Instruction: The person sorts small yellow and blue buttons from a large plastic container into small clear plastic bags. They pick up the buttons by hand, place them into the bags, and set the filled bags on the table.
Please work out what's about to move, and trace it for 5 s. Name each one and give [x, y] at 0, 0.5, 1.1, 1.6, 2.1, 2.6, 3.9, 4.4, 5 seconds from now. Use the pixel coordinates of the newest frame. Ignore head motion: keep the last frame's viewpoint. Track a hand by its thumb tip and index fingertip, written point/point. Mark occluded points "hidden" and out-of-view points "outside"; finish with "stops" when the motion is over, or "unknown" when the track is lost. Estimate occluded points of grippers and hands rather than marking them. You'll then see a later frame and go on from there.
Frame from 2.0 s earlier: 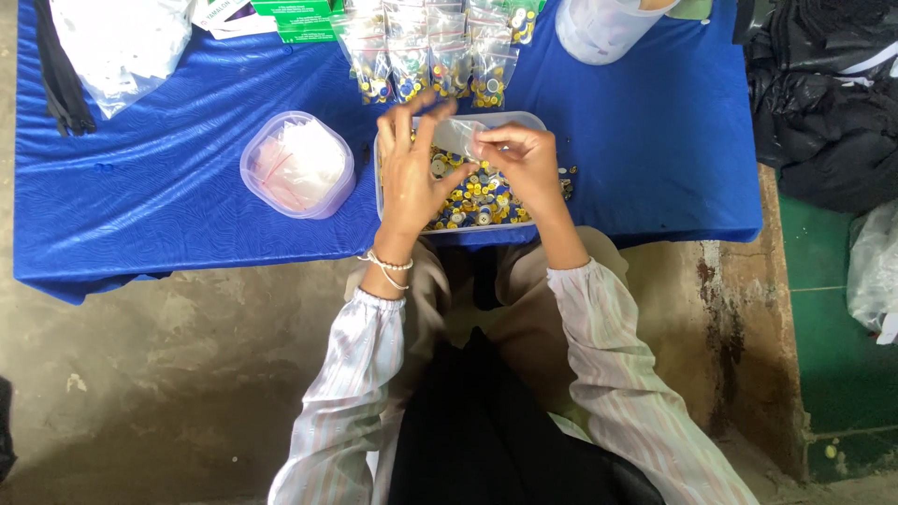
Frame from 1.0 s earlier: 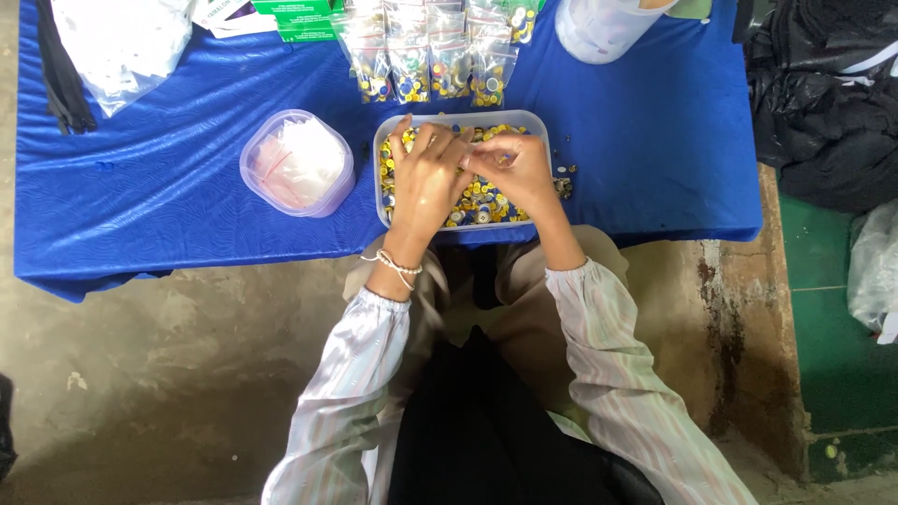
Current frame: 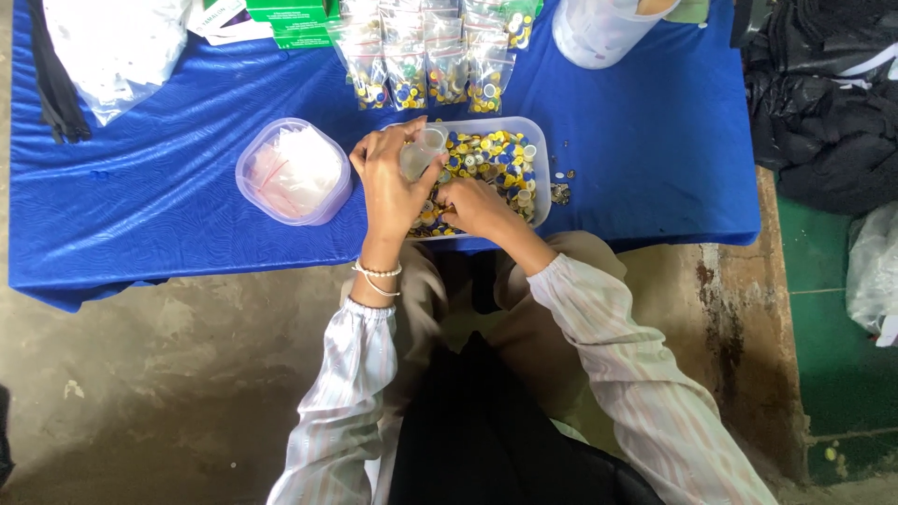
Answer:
small clear plastic bag: [421, 153] [422, 157] [441, 179] [439, 178] [439, 178] [440, 178] [441, 175] stops
left hand: [446, 161]/[424, 131] [440, 169]/[425, 137] [460, 192]/[453, 162] [457, 192]/[453, 162] [455, 191]/[452, 158] [454, 191]/[451, 157] [455, 186]/[451, 156] [453, 184]/[448, 151] [450, 183]/[445, 147]
right hand: [443, 214]/[445, 210] [455, 192]/[447, 188] [469, 166]/[461, 150] [460, 170]/[453, 154] [456, 167]/[457, 156] [455, 176]/[453, 162] [464, 161]/[450, 147] [477, 177]/[466, 181] [456, 213]/[457, 210]

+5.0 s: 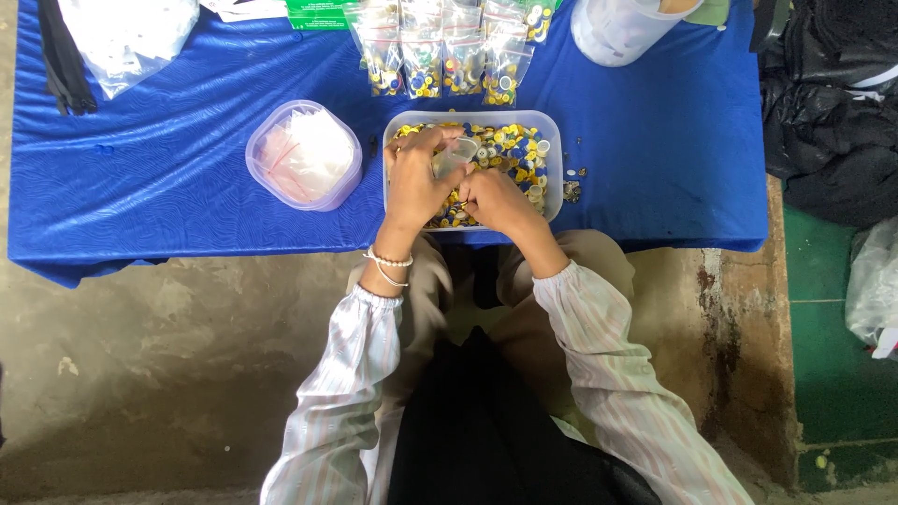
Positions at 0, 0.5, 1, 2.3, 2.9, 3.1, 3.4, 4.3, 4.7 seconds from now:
right hand: [465, 205]/[466, 202] [488, 152]/[481, 148] [487, 136]/[491, 125] [483, 137]/[482, 131] [468, 202]/[466, 199] [468, 205]/[472, 205] [465, 205]/[466, 204] [474, 203]/[475, 211] [489, 139]/[478, 125]

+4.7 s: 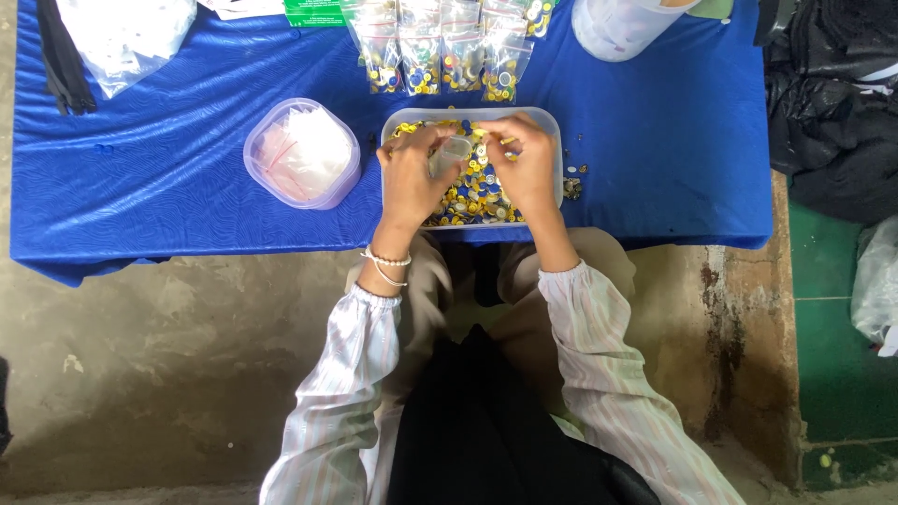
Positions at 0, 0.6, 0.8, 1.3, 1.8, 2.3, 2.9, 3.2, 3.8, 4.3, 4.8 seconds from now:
right hand: [488, 137]/[477, 123] [474, 145]/[462, 128] [475, 141]/[468, 125] [463, 149]/[461, 129] [487, 134]/[483, 124] [454, 200]/[454, 179] [462, 195]/[460, 192] [474, 158]/[471, 150] [464, 147]/[462, 139] stops

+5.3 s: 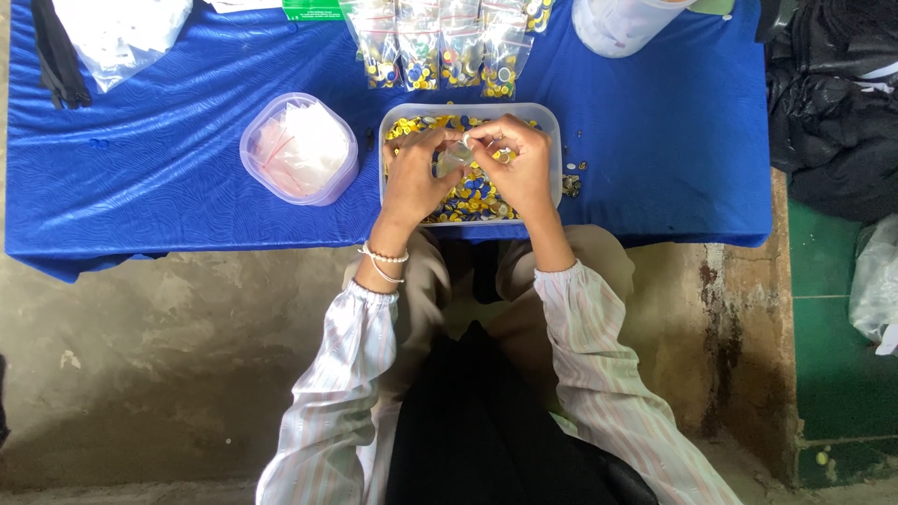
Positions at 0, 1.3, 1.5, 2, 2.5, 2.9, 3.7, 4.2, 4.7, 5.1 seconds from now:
right hand: [468, 141]/[466, 129] [486, 134]/[474, 117] [478, 174]/[478, 169] [463, 194]/[468, 191] [466, 174]/[472, 171] [484, 132]/[483, 120] [474, 136]/[469, 123] [469, 140]/[468, 128] [471, 139]/[469, 126] [480, 127]/[474, 115]

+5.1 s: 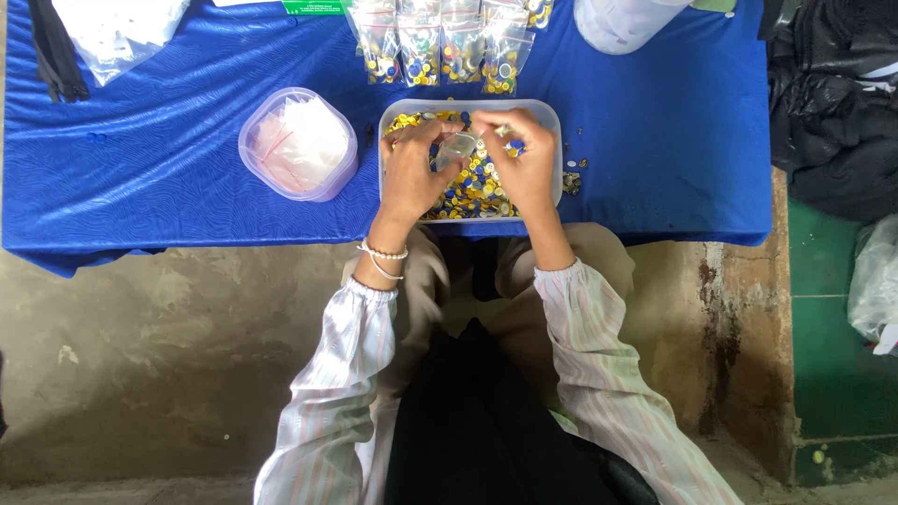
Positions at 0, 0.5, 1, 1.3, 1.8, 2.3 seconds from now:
right hand: [480, 123]/[474, 111] [469, 190]/[472, 163] [462, 191]/[464, 180] [461, 171]/[468, 172] [477, 125]/[478, 111] [460, 141]/[462, 131]

